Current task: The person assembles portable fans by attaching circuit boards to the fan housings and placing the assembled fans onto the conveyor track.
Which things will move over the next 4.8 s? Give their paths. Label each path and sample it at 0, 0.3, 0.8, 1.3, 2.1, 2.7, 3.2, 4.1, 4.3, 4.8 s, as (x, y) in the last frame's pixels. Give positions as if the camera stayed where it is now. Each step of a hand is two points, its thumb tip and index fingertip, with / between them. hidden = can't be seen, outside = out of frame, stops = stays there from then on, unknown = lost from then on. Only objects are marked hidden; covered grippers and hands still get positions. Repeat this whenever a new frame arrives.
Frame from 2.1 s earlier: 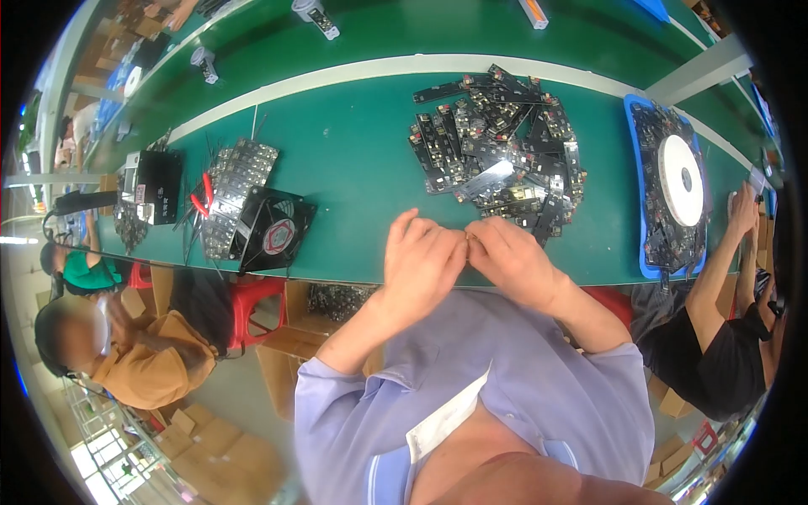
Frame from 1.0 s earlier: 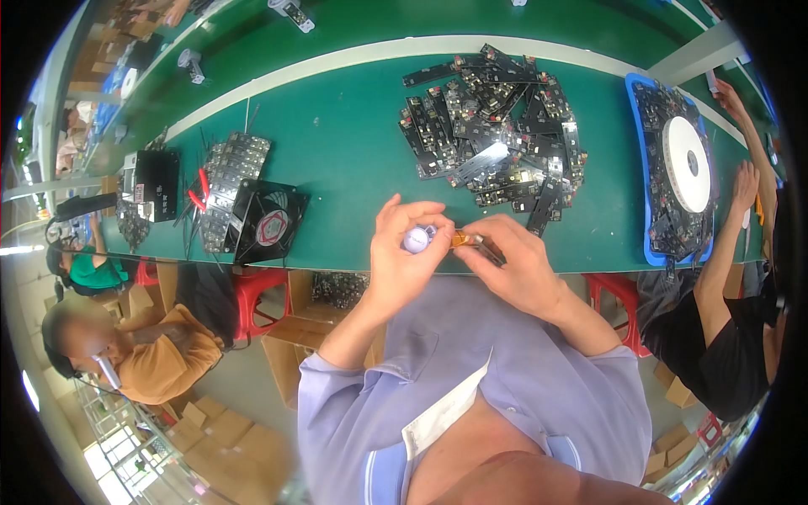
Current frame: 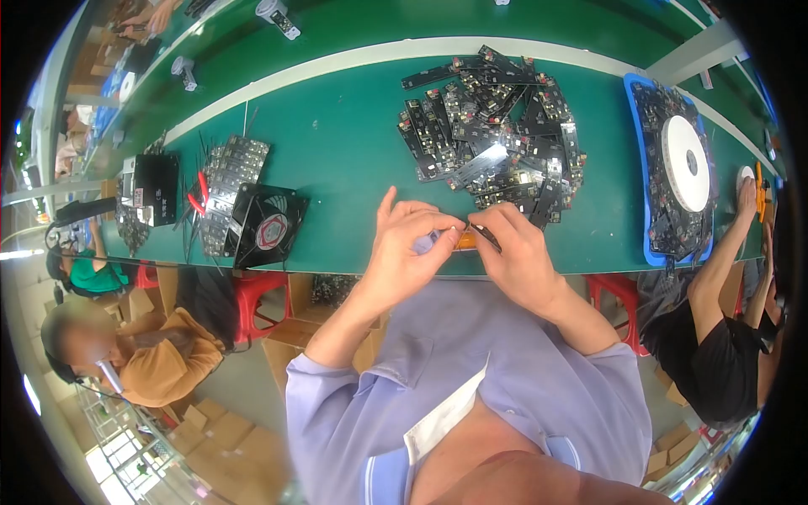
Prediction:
lavender portable fan housing: (443, 240) (448, 243) (446, 249) (452, 246) (461, 240) (471, 236) (454, 239) stops
black circuit board: (486, 236) (493, 236) (491, 241) (486, 235) (478, 226) (494, 230) (474, 235) (462, 234) stops
left hand: (455, 238)/(457, 228) (457, 240)/(457, 232) (460, 236)/(459, 231) (458, 234)/(460, 229) (454, 244)/(456, 233) (452, 254)/(453, 241) (446, 253)/(450, 244) (448, 252)/(449, 229) (447, 252)/(452, 230) (448, 255)/(445, 227)
right hand: (479, 234)/(474, 217) (480, 235)/(478, 215) (476, 239)/(476, 221) (475, 239)/(472, 220) (488, 240)/(479, 214) (488, 243)/(479, 225) (479, 252)/(477, 229) (472, 250)/(470, 227) stops

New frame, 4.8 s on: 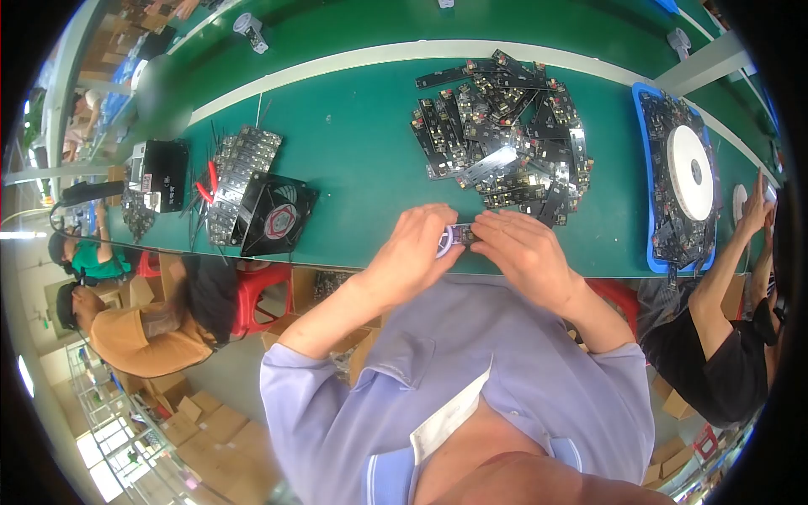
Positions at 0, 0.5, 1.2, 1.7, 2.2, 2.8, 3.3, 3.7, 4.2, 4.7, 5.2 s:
lavender portable fan housing: (456, 237) (453, 245) outside (529, 1) stops
black circuit board: (467, 235) (465, 241) outside (541, 5) (541, 5) (541, 5) hidden hidden hidden hidden hidden
lavender portable fan housing: (446, 3) (446, 3) outside (339, 102) (382, 197) (434, 237) (433, 239) (455, 244) (467, 248) stops
black circuit board: (441, 77) (441, 77) (441, 77) (436, 79) (450, 79) (502, 236) (498, 239) (510, 245) (510, 239) (498, 240) (495, 248)
left hand: (455, 252)/(454, 223) (454, 251)/(462, 223) outside (359, 149)/(350, 136) (374, 233)/(363, 218) (420, 251)/(424, 223) (402, 257)/(425, 242) (451, 249)/(454, 240) (466, 244)/(469, 236) stops
right hand: (478, 251)/(477, 228) (476, 259)/(471, 235) outside (445, 77)/(441, 66) (453, 91)/(454, 82) (502, 240)/(505, 230) (511, 243)/(496, 229) (508, 243)/(500, 219) (501, 240)/(494, 216) (491, 250)/(489, 226) (482, 251)/(483, 228)

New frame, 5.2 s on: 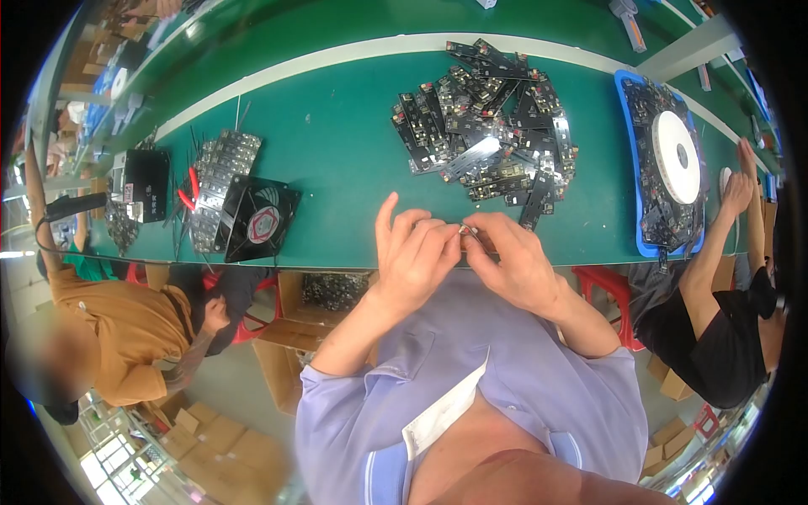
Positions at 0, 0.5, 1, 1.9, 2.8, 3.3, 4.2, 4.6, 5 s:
black circuit board: (482, 240) (478, 240) (482, 238) (490, 233) hidden hidden (472, 223) (486, 245) (485, 250)
left hand: (450, 236)/(453, 229) (451, 237)/(457, 226) (451, 237)/(455, 230) (453, 236)/(454, 228) (453, 230)/(454, 224) (456, 233)/(456, 224) (448, 240)/(449, 231) (442, 246)/(446, 237) (443, 254)/(447, 241)
right hand: (469, 243)/(469, 221) (467, 240)/(469, 221) (466, 239)/(465, 222) (475, 234)/(473, 219) (472, 235)/(470, 214) (472, 232)/(469, 214) (481, 235)/(473, 210) (476, 256)/(472, 227) (478, 263)/(477, 237)

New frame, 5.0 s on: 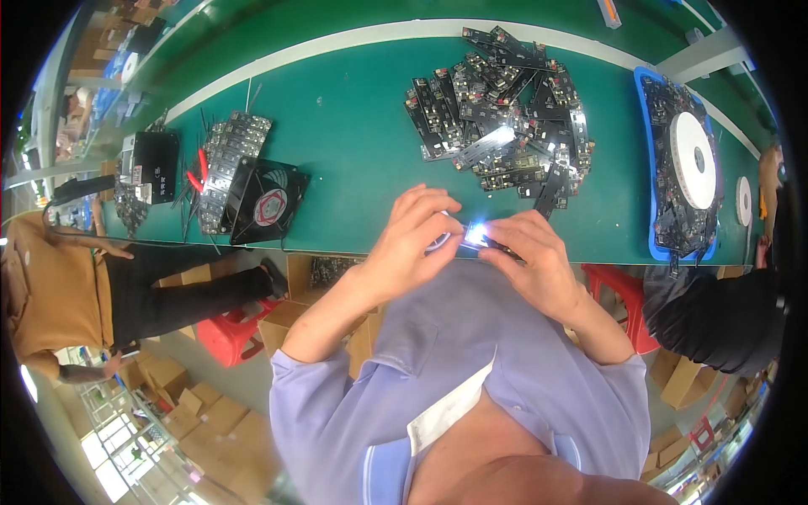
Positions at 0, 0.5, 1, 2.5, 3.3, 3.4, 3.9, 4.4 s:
lavender portable fan housing: (457, 239) (457, 234) (467, 233) outside outside outside hidden hidden
black circuit board: (495, 242) (480, 234) (481, 237) outside outside outside hidden hidden
lavender portable fan housing: (609, 10) (609, 10) (609, 10) (491, 145) (506, 202) (510, 202) (479, 200) (472, 205)
black circuit board: hidden hidden hidden hidden (581, 181) (570, 180) (553, 197) (510, 198)
left hand: (452, 244)/(457, 230) (451, 248)/(456, 229) (450, 244)/(459, 228) (445, 201)/(410, 138) (447, 216)/(452, 207) (444, 214)/(448, 201) (446, 207)/(450, 196) (456, 199)/(458, 192)
right hand: (487, 255)/(488, 229) (483, 255)/(483, 230) (484, 254)/(484, 226) (494, 199)/(485, 166) (590, 162)/(578, 157) (580, 164)/(567, 161) (557, 178)/(543, 162) (493, 197)/(486, 177)

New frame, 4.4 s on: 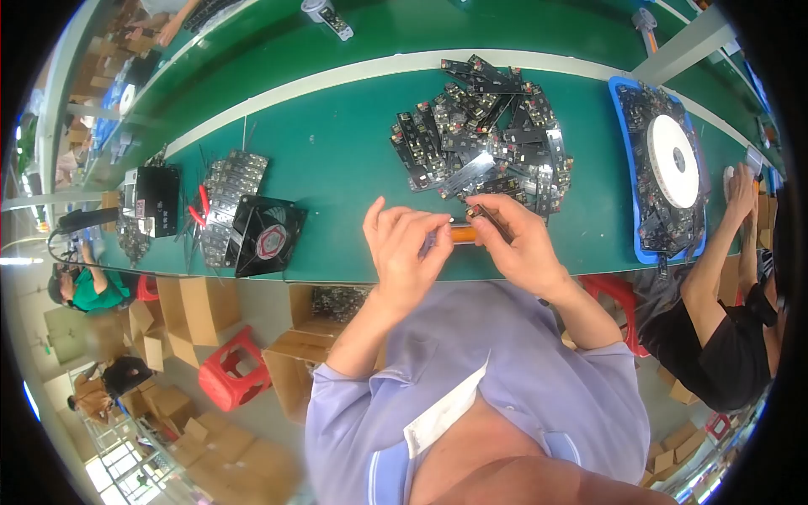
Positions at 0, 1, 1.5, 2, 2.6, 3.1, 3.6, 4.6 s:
black circuit board: (491, 222) (476, 233) (477, 228) (485, 229) (479, 229) (479, 236) (480, 234) (470, 234)
right hand: (475, 222)/(468, 204) (466, 232)/(462, 212) (467, 228)/(468, 211) (471, 223)/(470, 206) (470, 228)/(466, 214) (468, 232)/(462, 212) stops

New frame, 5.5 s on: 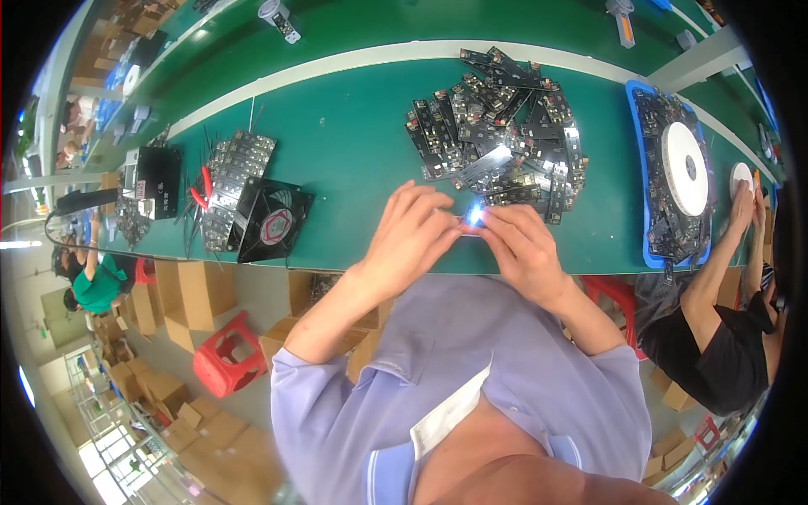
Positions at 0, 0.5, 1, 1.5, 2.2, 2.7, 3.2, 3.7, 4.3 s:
lavender portable fan housing: (461, 226) (459, 226) (451, 228) (493, 93) outside outside outside outside hidden
black circuit board: (481, 218) (481, 223) (462, 226) (513, 103) outside outside outside outside hidden
lavender portable fan housing: (622, 20) (622, 20) (622, 20) (622, 20) (601, 10) (442, 181) (453, 230) (438, 248) (444, 232)
black circuit board: hidden hidden hidden hidden hidden hidden (478, 33) (566, 170) (541, 231)
left hand: (452, 236)/(448, 225) (444, 243)/(446, 233) (448, 241)/(447, 222) (416, 211)/(411, 191) (418, 174)/(410, 155) (436, 199)/(420, 146) (440, 247)/(431, 206) (423, 259)/(420, 224) (432, 258)/(447, 259)
right hand: (485, 234)/(485, 214) (487, 244)/(486, 222) (472, 246)/(465, 225) (521, 127)/(523, 100) (597, 14)/(615, 14) (477, 196)/(457, 168) (486, 40)/(477, 20) (578, 177)/(568, 150) (548, 214)/(531, 193)

